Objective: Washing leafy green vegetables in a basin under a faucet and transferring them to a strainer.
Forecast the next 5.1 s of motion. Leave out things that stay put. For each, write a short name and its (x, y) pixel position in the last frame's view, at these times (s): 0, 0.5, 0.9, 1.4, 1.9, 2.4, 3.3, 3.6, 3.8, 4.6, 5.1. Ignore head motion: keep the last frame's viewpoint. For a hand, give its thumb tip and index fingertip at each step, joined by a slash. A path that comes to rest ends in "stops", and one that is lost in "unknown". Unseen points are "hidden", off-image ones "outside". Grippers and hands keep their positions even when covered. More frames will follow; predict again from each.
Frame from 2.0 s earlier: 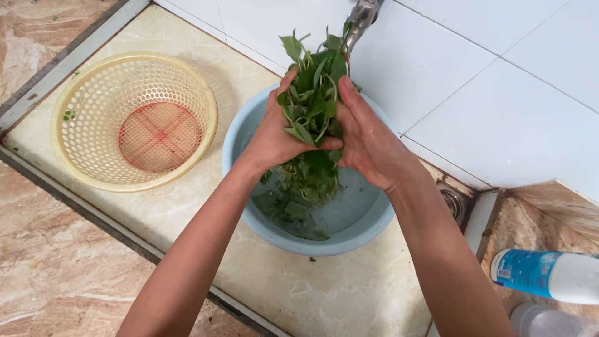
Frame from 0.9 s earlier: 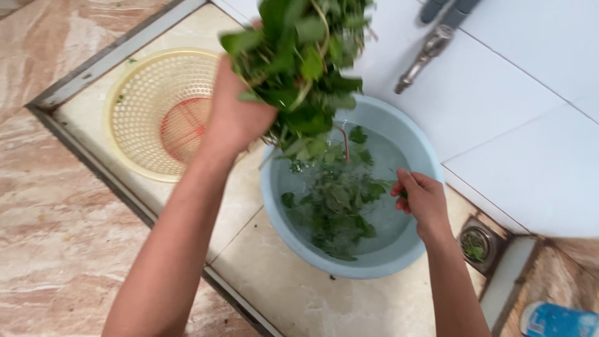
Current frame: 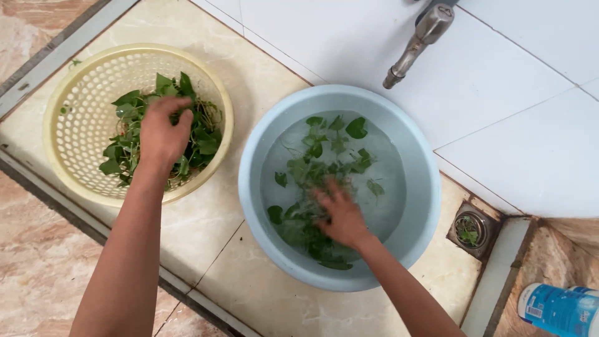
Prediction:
left hand: (184, 114)/(184, 99) (334, 140)/(344, 130) (331, 161)/(329, 159) (340, 215)/(330, 209) (389, 181)/(361, 151) (316, 153)/(305, 136) (303, 137)/(314, 126) (322, 177)/(324, 170) (292, 181)/(299, 175) (351, 189)/(328, 179) (223, 98)/(218, 90)
right hand: (317, 224)/(319, 189) (353, 137)/(352, 126) (338, 165)/(341, 158) (337, 213)/(325, 216) (440, 156)/(378, 154) (386, 165)/(378, 176) (316, 187)/(312, 187) (272, 210)/(277, 202) (308, 212)/(313, 213) (374, 167)/(329, 177) (385, 161)/(363, 166)

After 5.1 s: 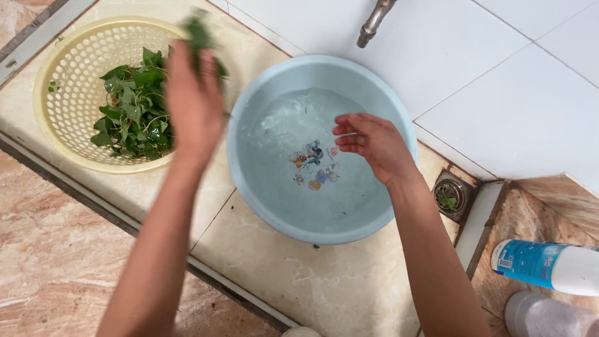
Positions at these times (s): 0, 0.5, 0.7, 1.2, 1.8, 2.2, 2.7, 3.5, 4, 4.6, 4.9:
yellow plastic strainer basket: (126, 95) (126, 95) (126, 95) (126, 95) (139, 95) (107, 68) (70, 55) (42, 37) (194, 70) (219, 80) (224, 82)
light blue plastic basin: (322, 150) (322, 150) (322, 150) (324, 149) (329, 189) (320, 204) (326, 156) (288, 137) (259, 176) stops
bunch of leafy green vegetables: (142, 106) (142, 106) (142, 106) (142, 106) (142, 106) (138, 78) (101, 71) (82, 55) (201, 93) (201, 110) (210, 102)
left hand: (208, 58)/(205, 52) (195, 94)/(195, 48) (291, 163)/(310, 136) (213, 115)/(220, 103) (148, 152)/(155, 161) (133, 143)/(136, 145) (107, 149)/(106, 148) (99, 153)/(93, 154) (195, 162)/(191, 165) (220, 186)/(217, 183) (227, 205)/(197, 179)
right hand: (354, 114)/(336, 123) (359, 160)/(354, 163) (351, 174)/(347, 175) (323, 244)/(322, 234) (349, 238)/(331, 222) (377, 220)/(359, 212) (409, 190)/(401, 166) (294, 223)/(293, 198) outside (232, 160)/(248, 41) (213, 160)/(212, 54)

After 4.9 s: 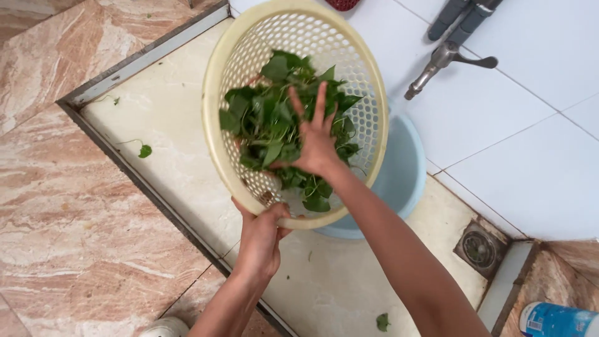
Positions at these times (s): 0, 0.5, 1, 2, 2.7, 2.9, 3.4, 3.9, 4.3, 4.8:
yellow plastic strainer basket: (295, 112) (290, 106) (284, 107) (322, 116) (288, 108) (260, 105) (226, 117) (210, 113) (211, 128) (224, 128)
light blue plastic basin: (360, 173) (360, 173) (360, 173) (360, 173) (360, 173) (360, 173) (391, 180) (370, 173) stops
bunch of leafy green vegetables: (288, 126) (329, 110) (368, 200) (384, 211) (377, 203) (372, 190) stops
left hand: (284, 211)/(260, 187) (277, 200)/(225, 164) (278, 200)/(226, 169) (304, 212)/(257, 172) (286, 196)/(242, 172) (276, 190)/(233, 173) (243, 178)/(247, 175) (228, 178)/(232, 175) (227, 179)/(231, 175) (336, 173)/(325, 145)
right hand: (273, 174)/(290, 91) (345, 125)/(367, 96) (374, 214)/(386, 174) (347, 157)/(342, 141) (384, 191)/(389, 173) (396, 176)/(392, 169) (339, 234)/(346, 209) (330, 169)/(327, 158) (388, 127)/(386, 122) (385, 133)/(381, 129)

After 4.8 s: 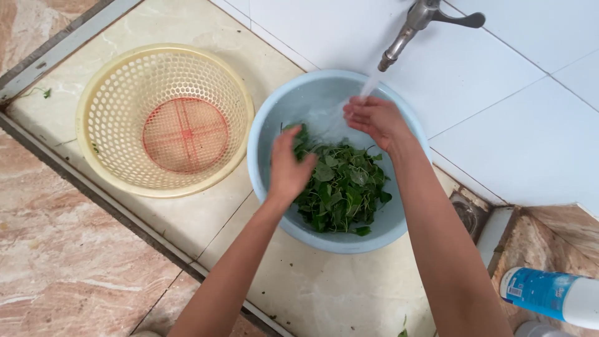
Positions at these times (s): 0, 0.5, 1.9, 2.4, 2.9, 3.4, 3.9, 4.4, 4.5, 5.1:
bunch of leafy green vegetables: (339, 183) (326, 180) (330, 164) stops
metal faucet lever handle: (462, 20) (462, 20) (462, 20) (454, 12) stops
left hand: (308, 157)/(293, 127) (322, 152)/(301, 150) (293, 179)/(296, 177) stops
right hand: (358, 108)/(354, 103) (342, 170)/(349, 163) (351, 94)/(349, 86) (427, 53)/(474, 21) (388, 82)/(418, 30) (325, 215)/(326, 183) stops

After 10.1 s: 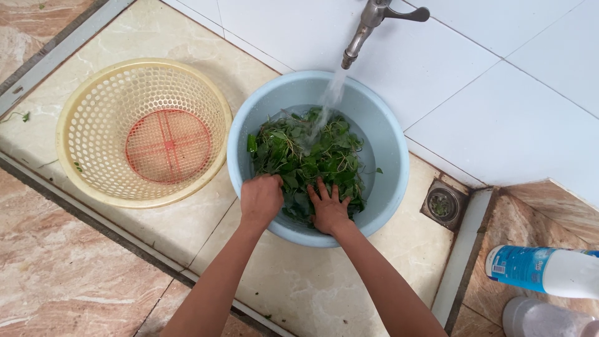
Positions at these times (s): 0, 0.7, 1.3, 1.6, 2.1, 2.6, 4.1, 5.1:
bunch of leafy green vegetables: (306, 167) (306, 167) (306, 167) (306, 167) (314, 172) (321, 166) (316, 181) (339, 146)
left hand: (276, 187)/(279, 185) (276, 187)/(279, 185) (276, 188)/(279, 185) (276, 188)/(280, 185) (288, 169)/(278, 154) (289, 177)/(292, 153) (279, 211)/(285, 183) (299, 163)/(348, 123)
right hand: (313, 218)/(309, 185) (312, 218)/(309, 186) (312, 219)/(309, 186) (313, 218)/(310, 186) (339, 174)/(358, 168) (356, 150)/(360, 148) (324, 192)/(326, 175) (355, 137)/(353, 128)

